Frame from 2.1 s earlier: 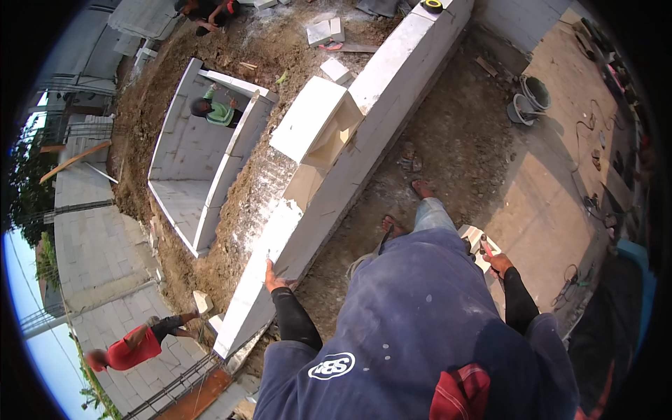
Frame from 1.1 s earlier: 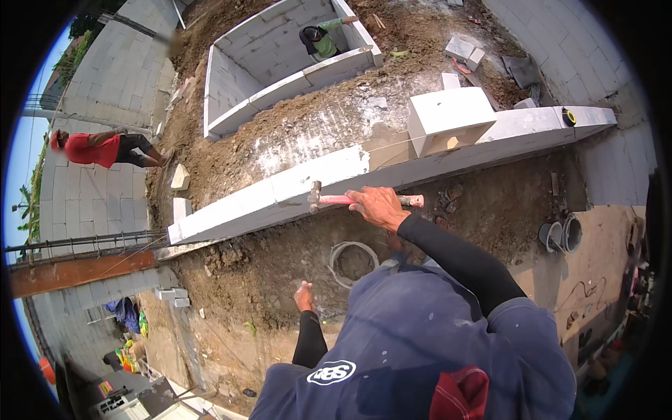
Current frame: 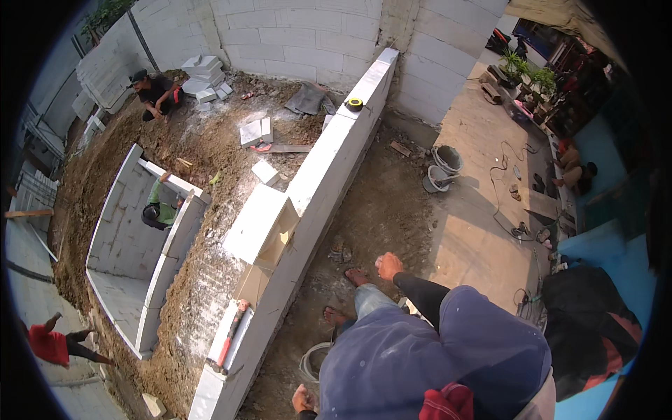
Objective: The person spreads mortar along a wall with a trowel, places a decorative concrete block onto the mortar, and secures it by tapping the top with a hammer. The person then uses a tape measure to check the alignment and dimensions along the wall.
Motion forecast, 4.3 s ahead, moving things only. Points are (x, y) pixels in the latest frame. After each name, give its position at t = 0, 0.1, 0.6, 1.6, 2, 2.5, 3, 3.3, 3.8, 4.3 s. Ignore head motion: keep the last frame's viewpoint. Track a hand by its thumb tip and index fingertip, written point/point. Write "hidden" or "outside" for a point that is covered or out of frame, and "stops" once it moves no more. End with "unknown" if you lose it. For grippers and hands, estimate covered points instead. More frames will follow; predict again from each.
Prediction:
red-handled hammer: (228, 341) (228, 341) (228, 341) (228, 341) (228, 341) (228, 341) (235, 331) (285, 321) (405, 214) (466, 221)
left hand: (298, 386)/(302, 387) (303, 371)/(307, 373) (308, 333)/(310, 333) (306, 343)/(300, 344) (264, 354)/(257, 356) (234, 348)/(218, 343) (229, 352)/(226, 339) (284, 343)/(279, 324) (404, 228)/(406, 217) (407, 155)/(402, 158)
right hand: (382, 270)/(382, 268) (443, 251)/(446, 252) (436, 330)/(441, 333) (445, 285)/(447, 289) (437, 245)/(437, 248) (439, 272)/(440, 274) (434, 277)/(435, 278) (413, 249)/(415, 240) (409, 233)/(410, 223) (457, 229)/(459, 241)

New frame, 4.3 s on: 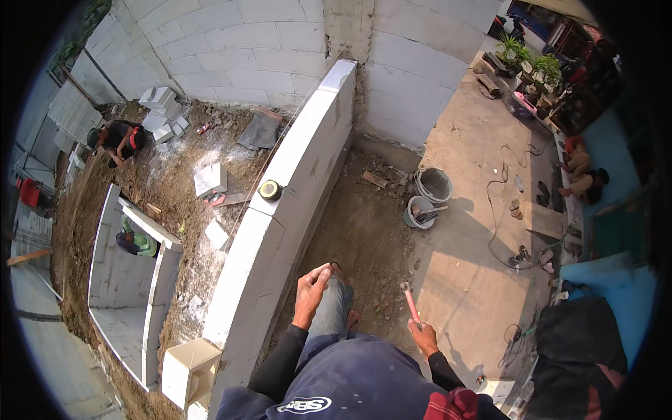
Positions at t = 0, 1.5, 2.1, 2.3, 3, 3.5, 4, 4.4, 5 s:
red-handled hammer: (418, 320) (329, 88) stops
thin guide string: hidden (326, 95) (337, 65) (338, 65) (337, 64) (337, 64) (337, 70) (333, 144) hidden
left hand: (327, 271)/(328, 264) (309, 109)/(308, 110) (299, 106)/(302, 108) (300, 106)/(303, 109) (298, 107)/(301, 109) (298, 106)/(301, 110) (293, 106)/(295, 108) (314, 102)/(304, 105) (303, 125)/(298, 116)
right hand: (409, 323)/(413, 330) (333, 97)/(326, 90) (365, 41)/(359, 42) (363, 42)/(359, 42) (362, 40)/(359, 40) (361, 41)/(359, 40) (360, 44)/(356, 43) (370, 44)/(369, 46) (359, 36)/(357, 38)

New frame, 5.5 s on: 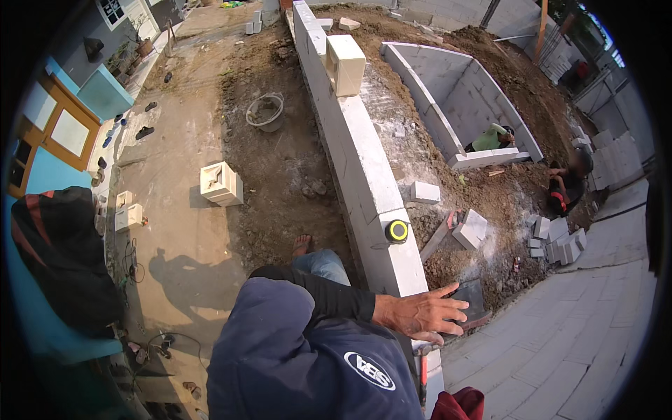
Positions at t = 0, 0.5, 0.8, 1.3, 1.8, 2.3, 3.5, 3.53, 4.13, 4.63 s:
yellow and black tape measure: (396, 231) (396, 231) (396, 231) (396, 231) (396, 231) (396, 231) (332, 287) (324, 292) (318, 405) outside
left hand: (442, 345)/(461, 334) (336, 234)/(335, 221) (293, 275)/(286, 262) (275, 286)/(270, 274) (268, 288)/(266, 277) (276, 288)/(275, 280) (318, 278)/(322, 283) (322, 283)/(325, 291) (291, 272)/(300, 268) (306, 208)/(309, 206)
right hand: outside (456, 379)/(451, 379) (388, 357)/(385, 361) (355, 366)/(357, 373) (341, 364)/(345, 373) (344, 350)/(351, 357) (325, 285)/(337, 277) (315, 291)/(327, 285) (323, 402)/(336, 403) outside

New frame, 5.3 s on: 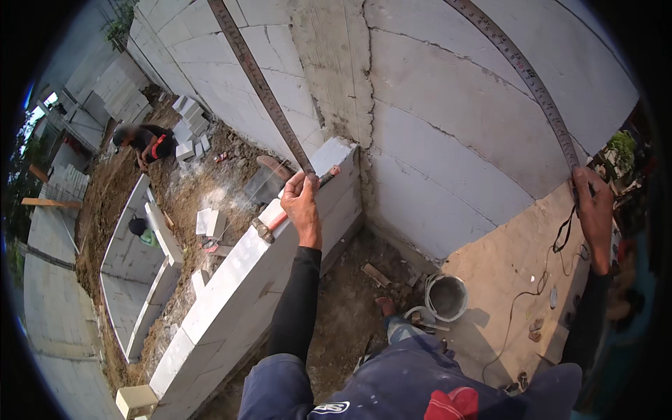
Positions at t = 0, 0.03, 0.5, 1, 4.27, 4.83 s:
yellow and black tape measure: (583, 186) (582, 182) (551, 197) (538, 208) (555, 260) (480, 241)
left hand: (310, 177)/(297, 174) (310, 167)/(294, 164) (304, 133)/(299, 134) (306, 129)/(299, 133) (333, 151)/(323, 154) (204, 160)/(204, 160)
right hand: (578, 170)/(576, 179) (578, 164)/(576, 173) (547, 180)/(548, 181) (533, 196)/(536, 202) unknown

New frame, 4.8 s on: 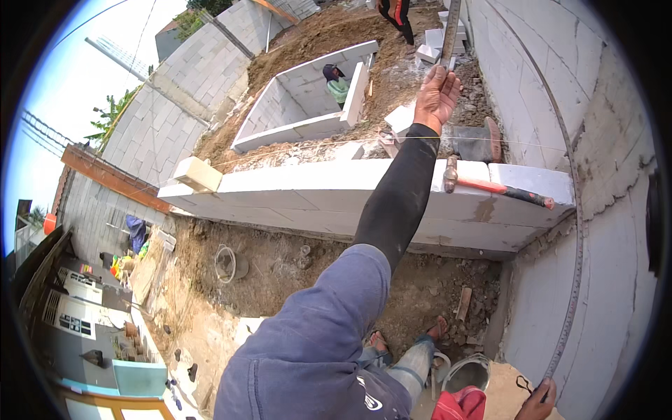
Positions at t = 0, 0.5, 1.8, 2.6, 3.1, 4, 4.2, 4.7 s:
red-handled hammer: (499, 190) (499, 190) (499, 190) (499, 190) (481, 178) (640, 203) (643, 202) (641, 194)
yellow and black tape measure: (544, 393) (529, 365) (365, 372) (355, 367) (329, 378) (353, 355) stops
left hand: (437, 67)/(437, 67) (387, 69)/(395, 70) (354, 363)/(364, 363) (354, 369)/(364, 368) (329, 365)/(338, 364) (354, 336)/(361, 344) stops
right hand: (549, 378)/(547, 377) (547, 350)/(544, 360) (373, 338)/(387, 317) (497, 161)/(501, 135) (511, 174)/(506, 161) (633, 169)/(645, 179) (634, 168)/(646, 176) (631, 160)/(643, 170)

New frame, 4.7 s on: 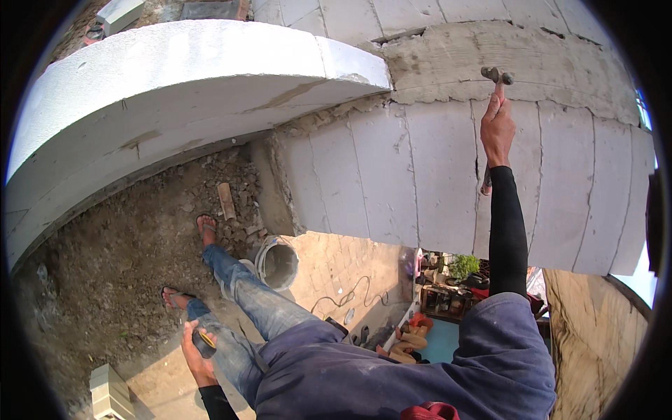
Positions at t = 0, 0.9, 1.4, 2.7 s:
red-handled hammer: (497, 121) (503, 121) (412, 216) (217, 366)
yellow and black tape measure: (204, 341) (203, 339) (216, 339) (230, 337)
left hand: (183, 323)/(194, 323) (183, 320)/(194, 318) (200, 320)/(206, 315) (207, 334)/(203, 320)
right hand: (492, 96)/(494, 103) (493, 93)/(497, 100) (398, 209)/(396, 214) (222, 375)/(214, 348)

